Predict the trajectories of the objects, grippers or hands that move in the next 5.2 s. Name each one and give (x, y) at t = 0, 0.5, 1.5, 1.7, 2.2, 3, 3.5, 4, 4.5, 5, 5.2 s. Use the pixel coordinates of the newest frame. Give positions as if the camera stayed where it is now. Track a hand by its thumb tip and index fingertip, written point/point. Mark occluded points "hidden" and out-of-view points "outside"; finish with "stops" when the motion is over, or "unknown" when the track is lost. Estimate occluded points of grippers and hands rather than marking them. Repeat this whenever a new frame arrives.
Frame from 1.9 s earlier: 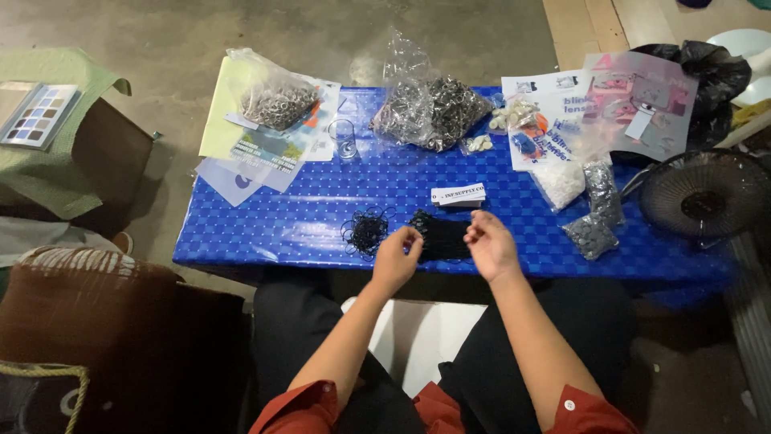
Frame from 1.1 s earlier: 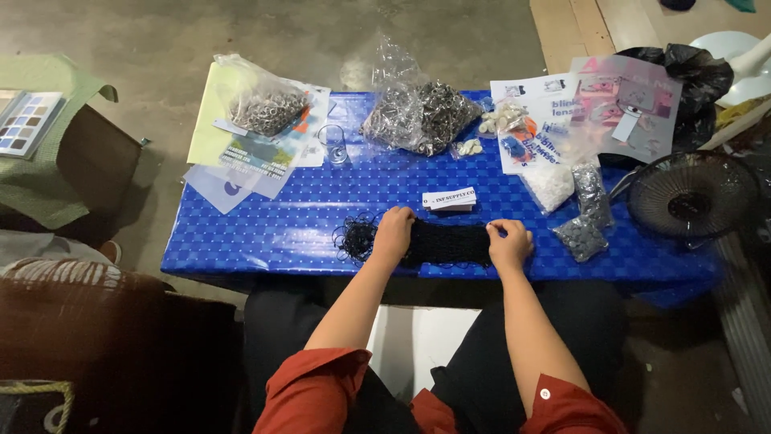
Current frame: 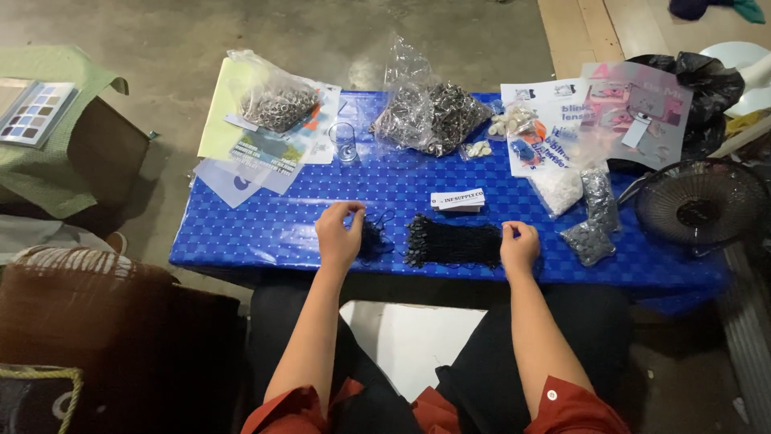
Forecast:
black tag string: (366, 217) (379, 208) (442, 237) (452, 229) (469, 226) (457, 222) hidden hidden hidden hidden hidden
left hand: (364, 211)/(364, 209) (379, 203)/(381, 200) (435, 252)/(441, 236) (432, 255)/(439, 240) (429, 237)/(436, 232) (419, 220)/(424, 220) (372, 228)/(376, 219) (367, 236)/(369, 236) (374, 233)/(375, 232) (381, 238)/(384, 236) (375, 239)/(378, 237)
right hand: (506, 227)/(505, 227) (463, 226)/(458, 223) (446, 234)/(446, 240) (469, 228)/(470, 231) (502, 227)/(501, 221) (492, 225)/(488, 224) (498, 223)/(493, 222) (495, 227)/(490, 227) (459, 234)/(455, 234) (388, 237)/(389, 241) (392, 234)/(392, 239)

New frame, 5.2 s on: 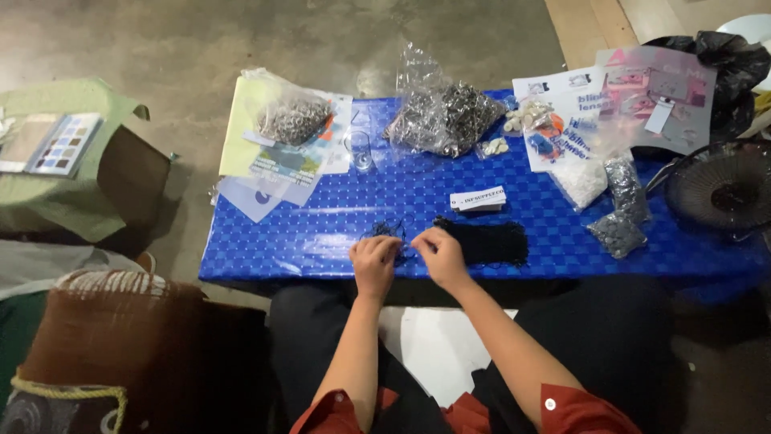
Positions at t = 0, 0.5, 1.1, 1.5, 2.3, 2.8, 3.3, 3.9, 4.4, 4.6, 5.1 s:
black tag string: (406, 245) (411, 238) (417, 229) (419, 227) (478, 221) hidden hidden hidden hidden hidden hidden
left hand: (396, 245)/(399, 243) (382, 244)/(383, 242) (381, 238)/(382, 232) (375, 235)/(375, 229) (438, 224)/(437, 220) (400, 233)/(401, 228) (383, 227)/(382, 224) (383, 230)/(382, 221) (380, 222)/(380, 218) (380, 217)/(382, 212) (355, 214)/(361, 213)
right hand: (413, 239)/(413, 244) (438, 229)/(434, 234) (452, 224)/(448, 230) (461, 218)/(460, 223) (518, 221)/(518, 218) (524, 221)/(523, 219) (513, 222)/(506, 222) (441, 235)/(434, 237) (442, 243)/(436, 243) (433, 242)/(424, 236) (412, 229)/(409, 227)

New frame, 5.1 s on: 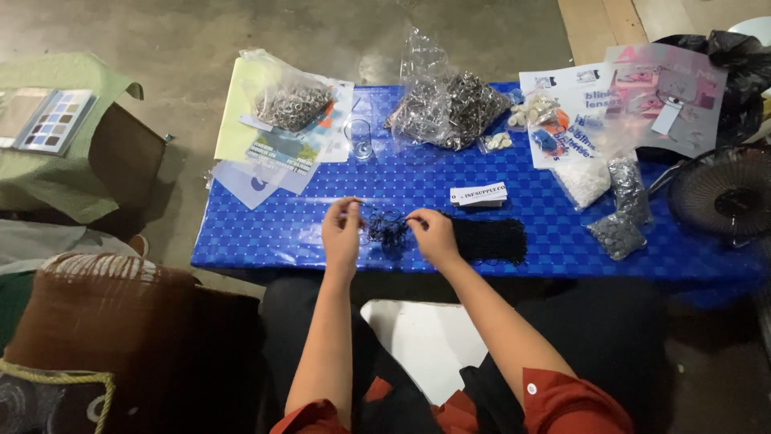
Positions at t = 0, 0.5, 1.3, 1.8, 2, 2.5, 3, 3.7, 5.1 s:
black tag string: hidden hidden hidden hidden hidden hidden hidden (414, 229) (400, 211)
left hand: (353, 204)/(359, 203) (406, 235)/(399, 221) (378, 240)/(381, 231) (364, 224)/(369, 217) (366, 220)/(374, 213) (339, 213)/(369, 204) (382, 232)/(388, 217) (415, 234)/(413, 227) (357, 234)/(361, 227)
right hand: (411, 221)/(408, 218) (399, 219)/(392, 214) (394, 202)/(389, 194) (413, 230)/(411, 229) (396, 244)/(398, 230) (409, 221)/(404, 214) (395, 264)/(394, 266) (416, 227)/(415, 226) (411, 202)/(415, 198)

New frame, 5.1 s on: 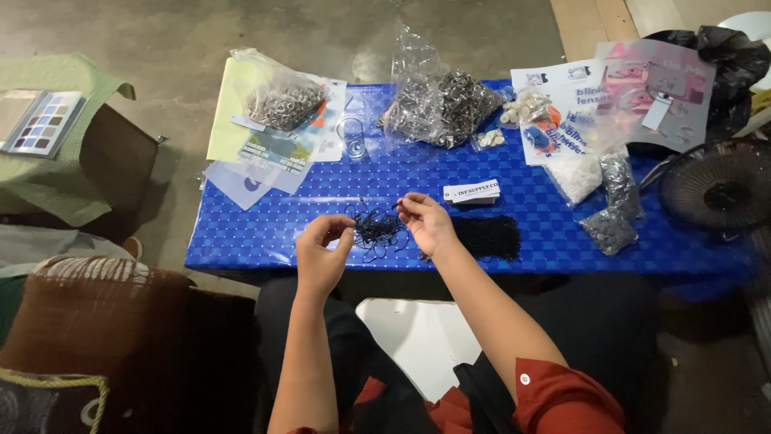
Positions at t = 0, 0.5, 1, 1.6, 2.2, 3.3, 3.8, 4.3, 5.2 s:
black tag string: (393, 209) (383, 218) (380, 225) (433, 228) (454, 224) (461, 231) (443, 222) (400, 219) (421, 205)
left hand: (350, 232)/(353, 225) (337, 219)/(342, 214) (369, 206)/(373, 201) (430, 230)/(427, 225) (452, 226)/(450, 223) (457, 232)/(456, 230) (428, 227)/(427, 224) (395, 221)/(395, 215) (387, 230)/(387, 228)
right hand: (404, 200)/(408, 196) (402, 219)/(404, 212) (386, 238)/(383, 227) (436, 227)/(435, 222) (464, 222)/(458, 221) (464, 228)/(472, 223) (461, 221)/(465, 218) (408, 221)/(407, 212) (443, 191)/(445, 177)

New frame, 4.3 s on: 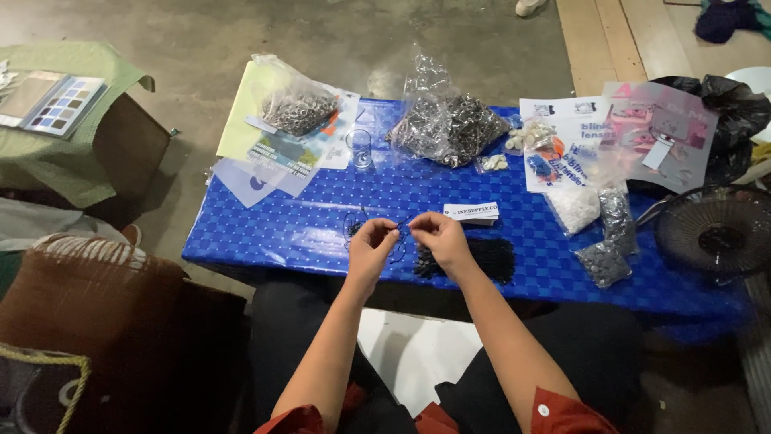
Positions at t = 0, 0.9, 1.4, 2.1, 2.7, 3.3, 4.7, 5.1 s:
tangled clump of black tag strings: (360, 233) (383, 238) (383, 237) (357, 225) stops
black tag string: (401, 231) (423, 220) (422, 218) (409, 230) (415, 235) (412, 236) (401, 233) (404, 234)
left hand: (396, 232)/(396, 227) (387, 242)/(387, 239) (378, 228)/(379, 227) (396, 229)/(398, 230) (409, 237)/(413, 238) (405, 237)/(407, 237) (394, 230)/(397, 232) (400, 235)/(401, 238)
right hand: (409, 234)/(409, 225) (446, 208)/(449, 195) (455, 230)/(453, 216) (424, 233)/(420, 225) (415, 238)/(415, 237) (415, 239)/(416, 239) (413, 230)/(406, 229) (411, 234)/(407, 233)

